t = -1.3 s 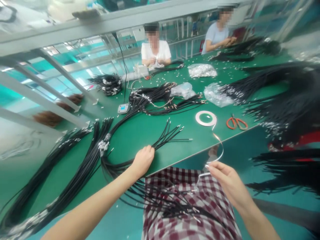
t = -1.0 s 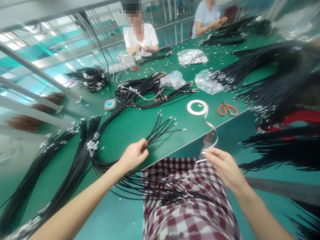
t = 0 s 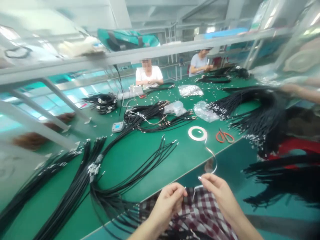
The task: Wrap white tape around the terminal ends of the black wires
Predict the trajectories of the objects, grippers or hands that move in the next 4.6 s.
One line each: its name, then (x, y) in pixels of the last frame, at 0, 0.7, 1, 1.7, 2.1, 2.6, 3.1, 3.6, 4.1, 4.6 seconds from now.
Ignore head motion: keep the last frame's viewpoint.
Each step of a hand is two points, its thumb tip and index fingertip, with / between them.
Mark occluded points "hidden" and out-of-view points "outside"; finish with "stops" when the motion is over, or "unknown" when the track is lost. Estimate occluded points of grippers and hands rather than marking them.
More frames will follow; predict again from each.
white tape strip: (212, 171) (209, 168) (209, 171) (204, 175) (194, 169) (194, 166) (198, 166) (195, 168) (191, 167) (191, 167)
black wire with metal terminal: (180, 193) (177, 188) (185, 194) (182, 190) (182, 185) (179, 183) (178, 180) (175, 176) (174, 178) (175, 179)
left hand: (183, 187)/(184, 197) (184, 189)/(184, 189) (194, 198)/(193, 200) (190, 199)/(188, 206) (191, 189)/(188, 195) (184, 190)/(184, 186) (183, 186)/(181, 177) (175, 182)/(177, 180) (175, 185)/(176, 181) (175, 188)/(176, 182)
right hand: (199, 178)/(200, 182) (192, 189)/(191, 195) (194, 196)/(192, 201) (196, 203)/(194, 206) (193, 200)/(191, 202) (186, 190)/(182, 190) (189, 185)/(187, 187) (183, 185)/(181, 189) (177, 184)/(177, 188) (178, 184)/(177, 189)

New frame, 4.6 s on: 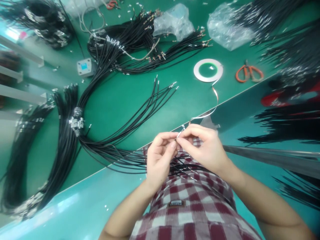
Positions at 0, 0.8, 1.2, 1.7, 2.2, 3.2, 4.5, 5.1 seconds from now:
white tape strip: (201, 117) (203, 118) (206, 116) (206, 114) (196, 119) (188, 113) (196, 112) (195, 112)
black wire with metal terminal: (176, 139) (181, 138) (179, 140) (173, 137) (170, 138) (158, 138) (165, 138) (164, 139)
left hand: (176, 142)/(177, 136) (178, 146)/(182, 136) (178, 144)/(180, 138) (173, 140)/(173, 135) (168, 143)/(169, 136) (162, 139)/(162, 143) (163, 138)/(166, 144) (161, 139)/(166, 149)
right hand: (180, 137)/(179, 143) (184, 137)/(184, 143) (183, 139)/(180, 144) (178, 136)/(178, 146) (171, 135)/(173, 143) (166, 133)/(166, 140) (169, 138)/(169, 145) (168, 137)/(168, 143)

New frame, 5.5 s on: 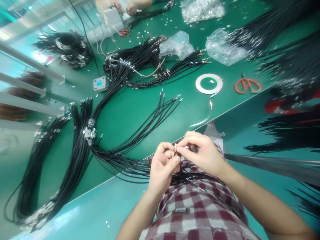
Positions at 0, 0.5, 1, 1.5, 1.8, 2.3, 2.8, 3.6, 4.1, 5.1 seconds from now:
white tape strip: (202, 122) (201, 124) (196, 123) (194, 125) (195, 130) (210, 128) (215, 128) (232, 120) (223, 115) (230, 121)
black wire with metal terminal: (175, 151) (172, 150) (170, 152) (174, 157) (177, 160) (183, 158) (189, 169) (187, 160) (187, 156) hidden
black wire with metal terminal: (170, 113) (170, 113) (170, 113) (170, 113) (170, 113) (170, 113) (170, 113) (170, 113) (170, 113) (207, 146)
left hand: (178, 154)/(175, 153) (172, 152)/(173, 154) (169, 150)/(172, 161) (175, 155)/(173, 166) (177, 159)/(174, 167) (185, 158)/(191, 161) (190, 165)/(191, 168) (207, 164)/(200, 162) (210, 166)/(204, 159) (210, 143)/(214, 151)
right hand: (177, 147)/(177, 152) (178, 149)/(175, 151) (174, 149)/(172, 153) (177, 154)/(177, 158) (180, 156)/(180, 161) (192, 141)/(194, 143) (202, 139)/(202, 140) (216, 126)/(213, 125) (213, 125)/(211, 123) (211, 133)/(209, 136)

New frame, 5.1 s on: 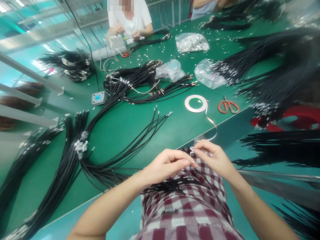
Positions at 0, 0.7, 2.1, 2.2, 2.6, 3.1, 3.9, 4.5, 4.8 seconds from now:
white tape strip: (210, 139) (206, 143) (200, 135) (201, 135) (203, 134) (201, 135) (200, 136) (195, 137) (195, 138)
black wire with metal terminal: (187, 162) (174, 155) (170, 155) (169, 157) (175, 159) (172, 157) stops
left hand: (190, 160)/(195, 166) (179, 156)/(179, 161) (180, 158)/(177, 148) (178, 159)/(177, 149) (177, 158)/(178, 158) (181, 161)/(177, 153) (172, 153)/(177, 158) (173, 158)/(173, 155) (172, 157)/(171, 155)
right hand: (194, 149)/(194, 151) (189, 158)/(187, 162) (183, 164)/(181, 166) (184, 161)/(180, 163) (180, 159)/(177, 161) (182, 156)/(181, 159) (183, 156)/(182, 160) (176, 154)/(175, 160) (179, 155)/(178, 161)

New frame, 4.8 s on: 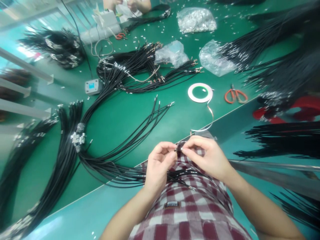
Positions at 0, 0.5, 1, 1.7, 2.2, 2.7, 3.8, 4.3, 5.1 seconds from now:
white tape strip: (202, 130) (202, 130) (201, 131) (200, 132) (201, 133) (209, 137) (198, 134) (200, 132) (195, 131)
left hand: (177, 151)/(175, 148) (176, 151)/(175, 149) (176, 152)/(175, 148) (177, 152)/(177, 147) (176, 156)/(180, 148) (176, 152)/(174, 150) (173, 149)/(172, 148) (176, 152)/(171, 152) (171, 148)/(171, 158)
right hand: (183, 148)/(183, 154) (183, 150)/(183, 156) (180, 149)/(179, 154) (179, 147)/(180, 154) (181, 147)/(183, 153) (182, 149)/(181, 154) (175, 145)/(176, 150) (177, 147)/(176, 153) (172, 149)/(172, 152)

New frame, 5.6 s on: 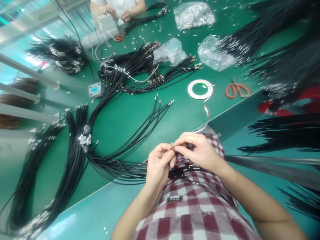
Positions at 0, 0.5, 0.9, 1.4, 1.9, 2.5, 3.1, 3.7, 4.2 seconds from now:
white tape strip: (201, 129) (202, 124) (197, 127) (194, 128) (204, 129) (203, 126) (205, 132) (208, 130) (209, 132)
black wire with metal terminal: (173, 148) (171, 146) (171, 147) (176, 155) (173, 151) (177, 151) (186, 154) (185, 149) (185, 149)
left hand: (175, 150)/(171, 150) (172, 148)/(172, 154) (171, 148)/(171, 158) (175, 156)/(175, 164) (174, 152)/(174, 159) (180, 152)/(176, 155) (190, 157)/(190, 154) (184, 153)/(190, 148) (184, 150)/(187, 144)
right hand: (174, 147)/(173, 149) (173, 146)/(172, 149) (172, 148)/(174, 149) (177, 154)/(177, 154) (179, 143)/(181, 145) (188, 138)/(182, 138) (190, 147)/(188, 142) (191, 143)/(188, 139) (190, 141)/(188, 138)

